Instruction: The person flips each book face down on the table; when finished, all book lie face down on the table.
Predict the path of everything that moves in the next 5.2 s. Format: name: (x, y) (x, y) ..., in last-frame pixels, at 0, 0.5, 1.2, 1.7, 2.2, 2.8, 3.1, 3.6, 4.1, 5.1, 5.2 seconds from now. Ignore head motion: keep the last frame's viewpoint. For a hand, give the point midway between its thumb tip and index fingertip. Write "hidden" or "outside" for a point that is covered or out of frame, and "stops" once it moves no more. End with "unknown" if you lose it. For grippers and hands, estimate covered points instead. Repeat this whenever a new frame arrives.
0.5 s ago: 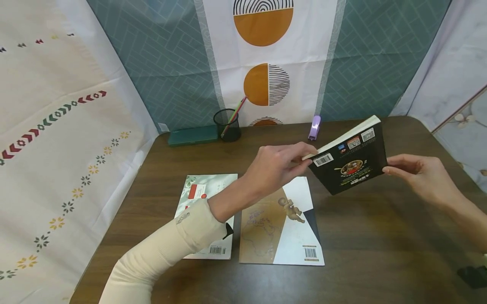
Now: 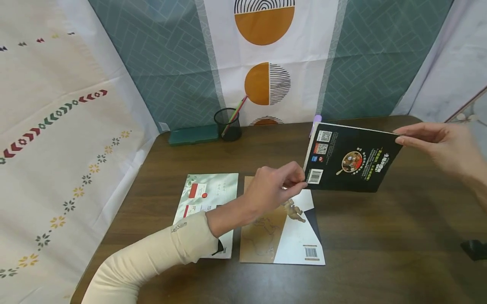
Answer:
black paperback book: (352, 158) (348, 178) (354, 203) (354, 207) (352, 208) (351, 209) (352, 209) (352, 209) (352, 211) (354, 216) (355, 216)
left hand: (302, 183) (322, 222) (343, 244) (347, 249) (346, 249) (324, 211) (314, 201) (312, 204) (312, 209) (321, 232) (323, 232)
right hand: (395, 138) (370, 136) (360, 158) (354, 166) (351, 168) (365, 184) (372, 193) (373, 201) (373, 201) (376, 194) (376, 194)

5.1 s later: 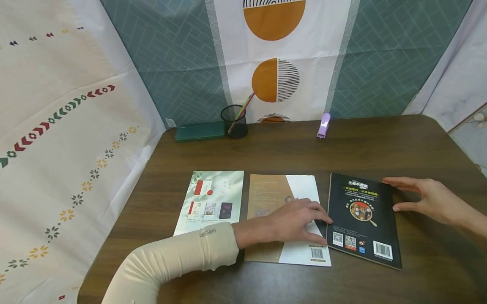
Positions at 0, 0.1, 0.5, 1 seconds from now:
left hand: (328, 233) (330, 234) (335, 241) (336, 244)

